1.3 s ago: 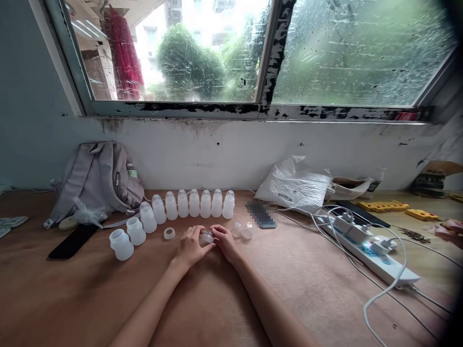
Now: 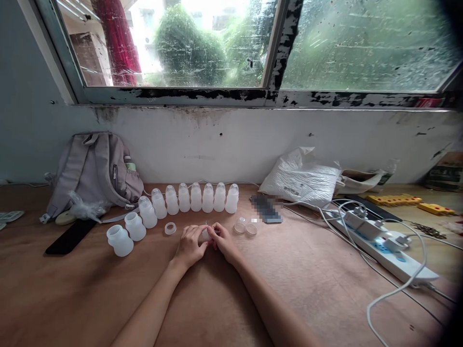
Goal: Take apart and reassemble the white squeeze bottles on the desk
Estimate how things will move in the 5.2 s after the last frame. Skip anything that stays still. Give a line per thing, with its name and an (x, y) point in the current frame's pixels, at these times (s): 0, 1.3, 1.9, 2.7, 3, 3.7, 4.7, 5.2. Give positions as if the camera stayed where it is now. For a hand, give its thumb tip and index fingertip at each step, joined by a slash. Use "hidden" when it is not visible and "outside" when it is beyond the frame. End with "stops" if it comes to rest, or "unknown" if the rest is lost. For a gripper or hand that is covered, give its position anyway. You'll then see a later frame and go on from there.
white squeeze bottle: (148, 213) (148, 213) (148, 213) (148, 213) (148, 213) (148, 213) (195, 235) (204, 241)
white screw collar ring: (204, 236) (208, 236) (187, 226) (180, 228) stops
white screw collar ring: (144, 203) (144, 203) (144, 203) (144, 203) (144, 203) (144, 203) (195, 226) (206, 227)
clear nozzle tip: (206, 232) (210, 233) (221, 222) (215, 228) (215, 228) stops
clear dome cap: (143, 200) (143, 200) (143, 200) (143, 200) (143, 200) (143, 200) (185, 212) (208, 219)
left hand: (207, 240)/(209, 228) (210, 240)/(212, 228) (191, 228)/(189, 218) (184, 229)/(180, 220) (182, 229)/(178, 222) (177, 220)/(176, 212) (198, 226)/(196, 215) (213, 244)/(207, 232)
right hand: (209, 227)/(213, 233) (212, 228)/(211, 234) (220, 222)/(222, 220) (217, 228)/(215, 224) (215, 229)/(214, 226) (214, 230)/(212, 226) (218, 226)/(216, 223) (219, 218)/(214, 214)

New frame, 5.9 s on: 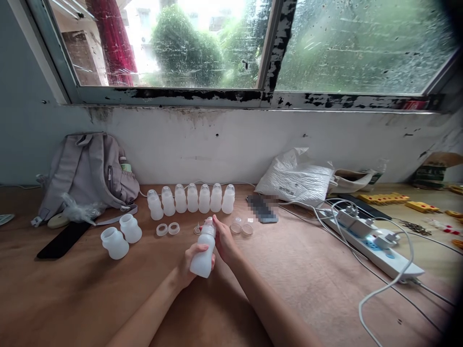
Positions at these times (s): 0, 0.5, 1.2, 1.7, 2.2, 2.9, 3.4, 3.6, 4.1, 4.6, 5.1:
white squeeze bottle: (203, 254) (207, 257) (212, 242) (203, 241) (203, 241) (205, 250) (196, 255) (200, 256) (204, 261) (198, 250) (144, 211)
white screw collar ring: (208, 232) (213, 235) (217, 231) (209, 232) (209, 232) (211, 230) (202, 228) (207, 232) (209, 236) (214, 226) (206, 235)
clear nozzle tip: hidden hidden hidden (213, 225) (214, 225) (216, 225) (205, 218) (210, 222) (211, 227) (218, 223) (209, 231)
clear dome cap: (209, 224) (215, 226) (221, 225) (228, 222) (229, 224) stops
left hand: (207, 244)/(212, 254) (214, 251)/(216, 249) (209, 253)/(209, 233) (205, 248)/(202, 231) (205, 248)/(202, 231) (215, 256)/(212, 244) (200, 243)/(211, 239) (199, 235)/(212, 242) (206, 240)/(214, 243) (198, 244)/(198, 234) (151, 207)/(143, 202)
right hand: (215, 216)/(206, 223) (216, 215)/(210, 220) (230, 214)/(224, 219) (221, 218)/(225, 215) (227, 218)/(227, 215) (203, 227)/(201, 229) (216, 220)/(214, 219) (218, 217)/(215, 224) (212, 223)/(214, 227) (221, 219)/(219, 219) (210, 227)/(210, 228)

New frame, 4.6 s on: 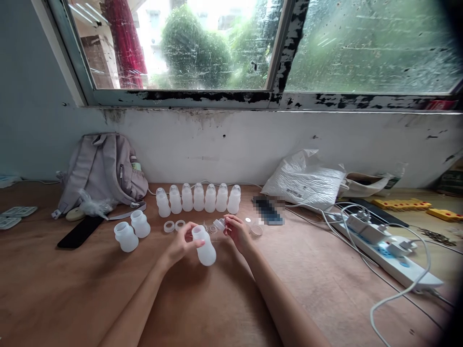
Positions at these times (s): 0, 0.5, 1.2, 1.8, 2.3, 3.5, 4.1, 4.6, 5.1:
white squeeze bottle: (204, 247) (153, 207) (153, 215) stops
white squeeze bottle: (163, 203) (163, 203) (163, 203) (163, 203) (163, 203) (163, 203) (163, 203) (168, 203) (200, 242)
white screw collar ring: (219, 225) (211, 233) (207, 243) (205, 238) (203, 237) (190, 226) stops
white screw collar ring: (161, 195) (161, 195) (161, 195) (161, 195) (161, 195) (161, 195) (161, 195) (164, 194) (196, 225)
clear nozzle tip: (224, 222) (215, 230) (208, 237) (206, 232) (206, 233) (222, 228) stops
clear dome cap: (160, 191) (160, 191) (160, 191) (160, 191) (160, 191) (160, 191) (161, 191) (163, 189) (195, 217)
left hand: (204, 241)/(203, 231) (159, 204)/(152, 199) (161, 201)/(155, 193) (208, 244)/(207, 229) (206, 242)/(206, 229) (190, 230)/(188, 220) (168, 199)/(163, 191) (168, 194)/(162, 194) (193, 216)/(203, 218)
right hand: (227, 218)/(224, 218) (215, 225)/(215, 226) (207, 239)/(207, 236) (210, 233)/(210, 237) (211, 232)/(207, 232) (223, 228)/(221, 222) (225, 228)/(221, 220) (226, 224)/(224, 217) (228, 219)/(225, 216)

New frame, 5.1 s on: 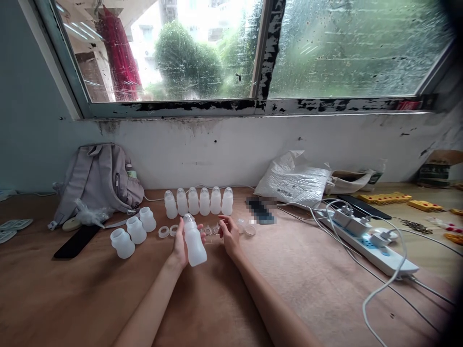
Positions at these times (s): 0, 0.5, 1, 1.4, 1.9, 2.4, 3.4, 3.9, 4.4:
white squeeze bottle: (194, 244) (209, 250) (207, 255) (210, 255) (201, 246) (204, 247) (203, 258) stops
white screw collar ring: (190, 227) (212, 231) (215, 235) (212, 233) (198, 228) (201, 229) (210, 231) (205, 230) (209, 233)
clear nozzle tip: hidden hidden hidden (215, 225) (198, 220) (201, 220) (214, 224) (208, 223) (212, 225)
clear dome cap: (188, 220) (213, 224) (218, 226) (237, 217) (234, 226) (230, 234) stops
left hand: (186, 219)/(197, 221) (216, 244)/(217, 245) (208, 245)/(223, 250) (211, 245)/(222, 245) (201, 235)/(209, 234) (205, 237)/(212, 236) (207, 251)/(216, 250) (196, 236)/(213, 241) (198, 234)/(217, 241)
right hand: (221, 220)/(218, 217) (215, 219)/(211, 217) (222, 213)/(217, 219) (235, 211)/(233, 215) (220, 224)/(228, 223) (220, 232)/(233, 228) (202, 228)/(206, 233) (213, 219)/(210, 224) (213, 221)/(214, 225)

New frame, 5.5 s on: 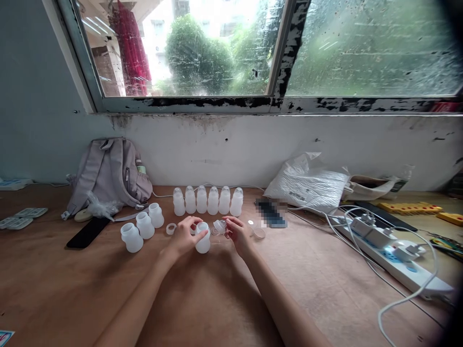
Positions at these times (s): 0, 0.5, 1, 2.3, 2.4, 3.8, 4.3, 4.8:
white squeeze bottle: (203, 238) (169, 206) stops
white screw collar ring: (219, 227) (211, 243) (209, 244) (201, 249) (200, 249) (172, 240) hidden hidden
clear nozzle tip: (224, 224) (212, 238) (210, 238) (204, 245) (202, 245) (207, 239) stops
left hand: (206, 229)/(204, 223) (174, 198)/(170, 195) (169, 202)/(166, 199) (204, 257)/(205, 243) (203, 255)/(203, 244) (181, 238)/(176, 229) (177, 232)/(176, 227) (177, 229)/(178, 226)
right hand: (227, 220)/(224, 220) (211, 235)/(210, 237) (208, 245)/(208, 239) (201, 248)/(208, 249) (199, 249)/(207, 249) (208, 240)/(208, 235) (191, 213)/(189, 202) (176, 205)/(178, 197)

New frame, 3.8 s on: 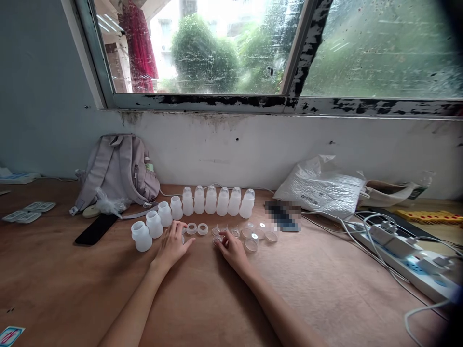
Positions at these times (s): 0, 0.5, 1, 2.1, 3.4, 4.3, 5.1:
white squeeze bottle: (188, 201) (188, 201) (188, 205) (228, 264) (210, 285) (212, 249) (216, 269)
white screw collar ring: (187, 193) (187, 193) (191, 198) (242, 260) (229, 279) (220, 239) (227, 249)
clear dome cap: (187, 189) (187, 189) hidden (248, 256) (266, 243) hidden (261, 241)
left hand: (191, 238)/(187, 229) (187, 232)/(186, 227) (187, 229)/(188, 226) (233, 282)/(231, 264) (211, 289)/(220, 295) (219, 258)/(217, 250) (220, 265)/(226, 269)
right hand: (219, 241)/(219, 236) (202, 213)/(200, 202) (187, 204)/(188, 196) (247, 245)/(255, 261) (262, 235)/(269, 238) (245, 238)/(244, 233) (231, 251)/(230, 240)

